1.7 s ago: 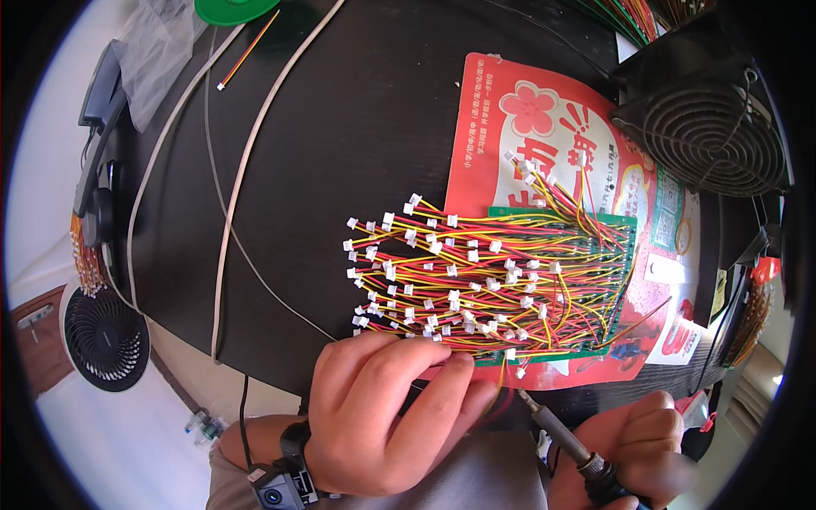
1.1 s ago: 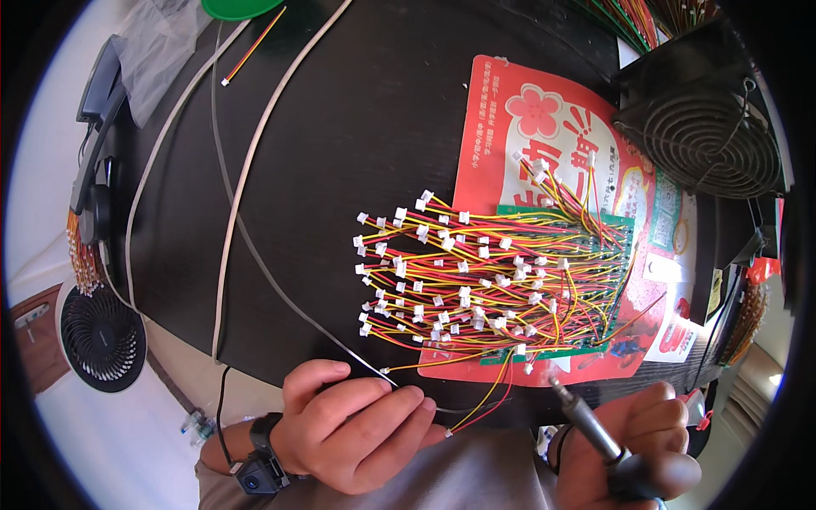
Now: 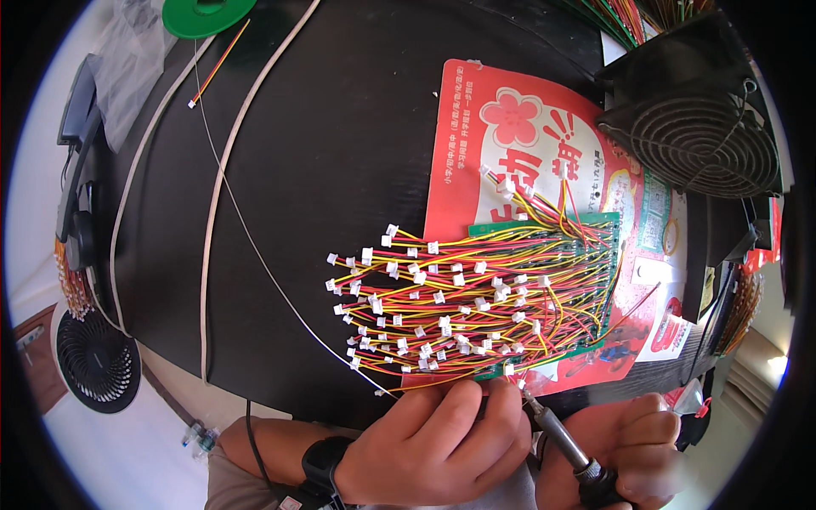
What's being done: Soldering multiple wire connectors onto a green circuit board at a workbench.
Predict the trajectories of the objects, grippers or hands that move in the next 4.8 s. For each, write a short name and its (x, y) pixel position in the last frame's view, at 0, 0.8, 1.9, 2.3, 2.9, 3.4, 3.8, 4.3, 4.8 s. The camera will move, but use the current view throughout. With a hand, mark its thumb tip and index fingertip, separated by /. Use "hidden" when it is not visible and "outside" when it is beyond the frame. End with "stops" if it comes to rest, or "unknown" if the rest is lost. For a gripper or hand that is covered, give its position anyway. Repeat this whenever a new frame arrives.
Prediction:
soldering iron: (580, 464) (538, 453) (550, 460) (552, 456) (550, 453) (545, 448) (546, 444) (553, 451) (549, 452)
strand of solder wire: (265, 268) (201, 290) (197, 309) (201, 294) stops
left hand: (509, 416)/(505, 409) (410, 419)/(438, 412) (394, 455)/(400, 451) (430, 393)/(459, 377) (443, 393)/(465, 384) (467, 392)/(469, 386) (469, 403)/(472, 395) (450, 392)/(469, 376) (453, 389)/(468, 376)
right hand: outside/(632, 481) outside/(585, 478) outside/(597, 483) outside/(598, 480) outside/(599, 472) (569, 507)/(583, 469) (581, 503)/(594, 462) outside/(601, 469) (581, 506)/(594, 476)

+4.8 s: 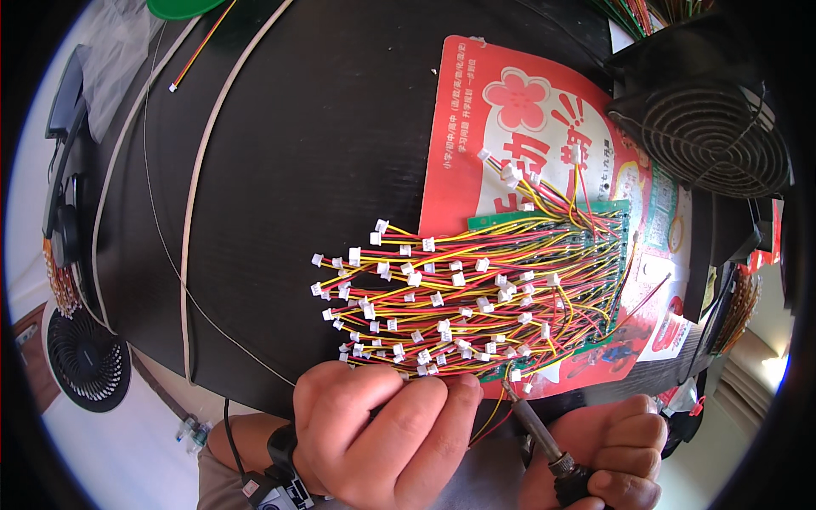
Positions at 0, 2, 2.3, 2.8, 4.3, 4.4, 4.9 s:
soldering iron: (557, 459) (665, 326) (641, 269) (642, 231) hidden (703, 355) hidden
green circuit board with wire connectors: (524, 291) (555, 260) (583, 234) (558, 245) (553, 269) stops
strand of solder wire: (186, 291) (155, 284) (147, 247) (138, 227) (139, 277) (145, 268) (143, 256)
left hand: (454, 390)/(472, 379) (507, 339)/(510, 324) (527, 294)/(536, 266) (516, 241)/(513, 207) (358, 450)/(351, 462) (359, 435)/(351, 451) (388, 428)/(384, 444)
right hand: outside/(603, 483) (545, 375)/(602, 357) (536, 336)/(583, 319) (547, 311)/(598, 282) unknown

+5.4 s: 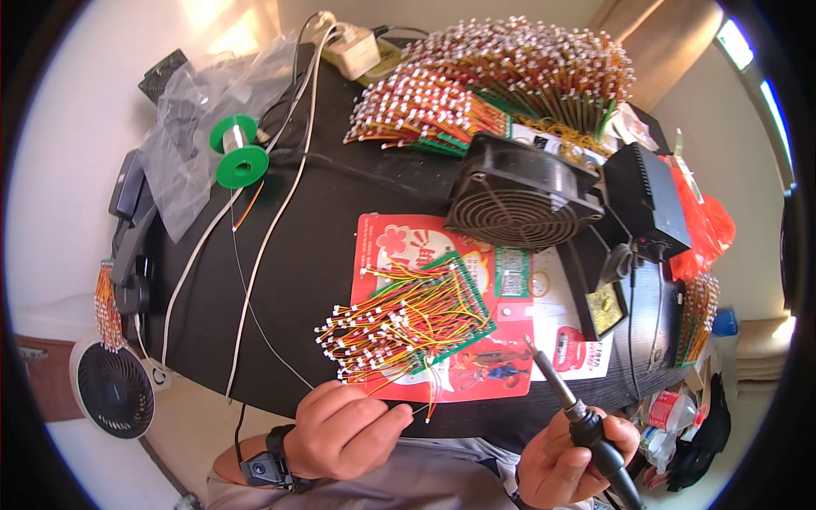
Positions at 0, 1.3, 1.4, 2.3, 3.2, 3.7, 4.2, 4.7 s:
soldering iron: (578, 414) (468, 395) (463, 396) (463, 396) (467, 399) (466, 399) (471, 400) (472, 407)
left hand: (397, 413)/(403, 409) (382, 398)/(403, 374) (380, 398)/(401, 374) (380, 397)/(402, 373) (393, 388)/(402, 376) (394, 386)/(402, 373) (390, 384)/(398, 373) (389, 395)/(408, 376)
right hand: (566, 461)/(606, 413) (481, 413)/(509, 390) (475, 415)/(503, 392) (467, 418)/(500, 396) (481, 417)/(507, 395) (482, 413)/(507, 395) (488, 415)/(513, 397) (477, 427)/(512, 407)

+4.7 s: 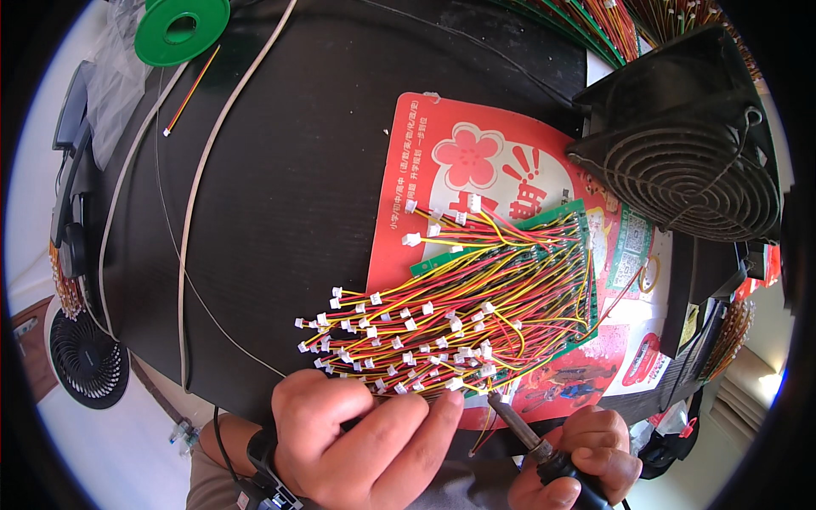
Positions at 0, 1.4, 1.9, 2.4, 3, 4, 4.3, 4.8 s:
soldering iron: (541, 451) (546, 471) (538, 457) (536, 455) (538, 452) (537, 451) (532, 451) (540, 453)
left hand: (416, 408)/(455, 396) (401, 397)/(428, 391) (428, 416)/(457, 392) (443, 419)/(464, 406) (441, 415)/(461, 403) (440, 415)/(457, 398) (444, 419)/(458, 399) (445, 421)/(457, 398)
right hand: (551, 498)/(586, 453) outside/(599, 473) (566, 499)/(592, 458) (559, 498)/(586, 456) (567, 494)/(590, 456) (562, 496)/(589, 454) (560, 496)/(587, 455) (569, 495)/(594, 455)

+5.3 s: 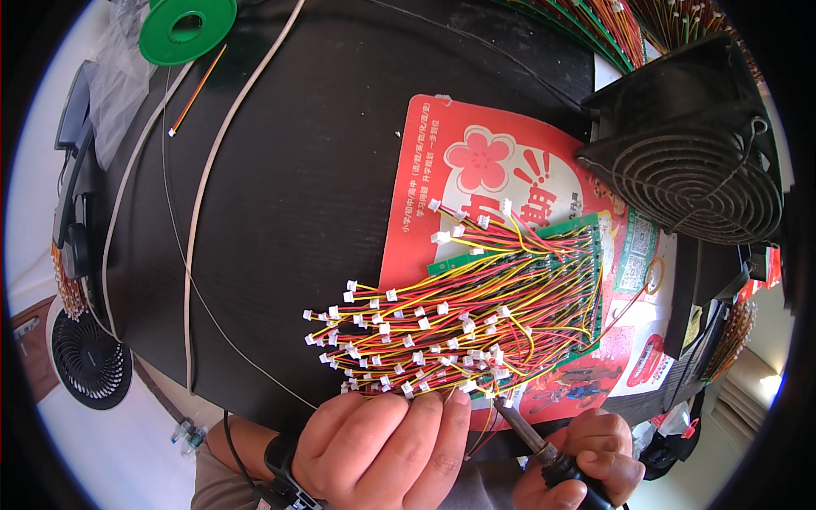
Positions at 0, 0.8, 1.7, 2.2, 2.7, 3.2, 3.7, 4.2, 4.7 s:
left hand: (448, 419)/(462, 402) (442, 421)/(456, 399) (441, 420)/(460, 398) (444, 419)/(461, 400) (447, 423)/(469, 402) (420, 410)/(439, 403) (421, 403)/(428, 400) (430, 410)/(447, 399) (455, 411)/(469, 391)
right hand: (546, 490)/(585, 458) (499, 480)/(562, 461) (506, 472)/(566, 459) (573, 508)/(600, 468) (575, 501)/(597, 465) (576, 505)/(598, 466) (577, 503)/(597, 469) (575, 495)/(596, 461) (572, 497)/(595, 461)

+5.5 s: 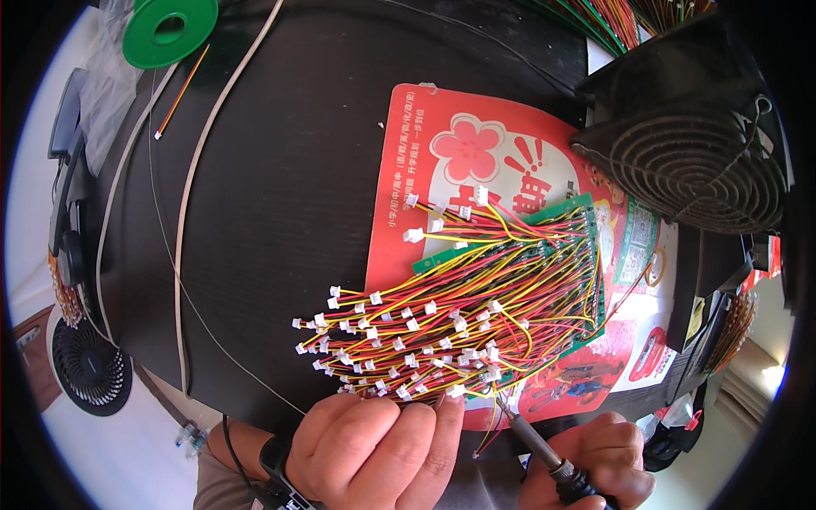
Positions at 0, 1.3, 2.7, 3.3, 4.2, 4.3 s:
soldering iron: (558, 468) (544, 470) (542, 473) (550, 482) (637, 498) (642, 496)
green circuit board with wire connectors: (514, 298) (514, 298) (514, 298) (514, 298) (511, 315) (515, 305)
strand of solder wire: (185, 292) (185, 296) (182, 300) (182, 298) (153, 286) (151, 265)
left hand: (441, 418)/(459, 399) (431, 401)/(447, 396) (432, 390)/(425, 391) (459, 403)/(435, 407) (425, 426)/(448, 411) (427, 421)/(451, 405)
right hand: outside/(613, 472) outside/(596, 472) outside/(601, 477) outside/(604, 486) outside/(607, 481) outside/(613, 490)

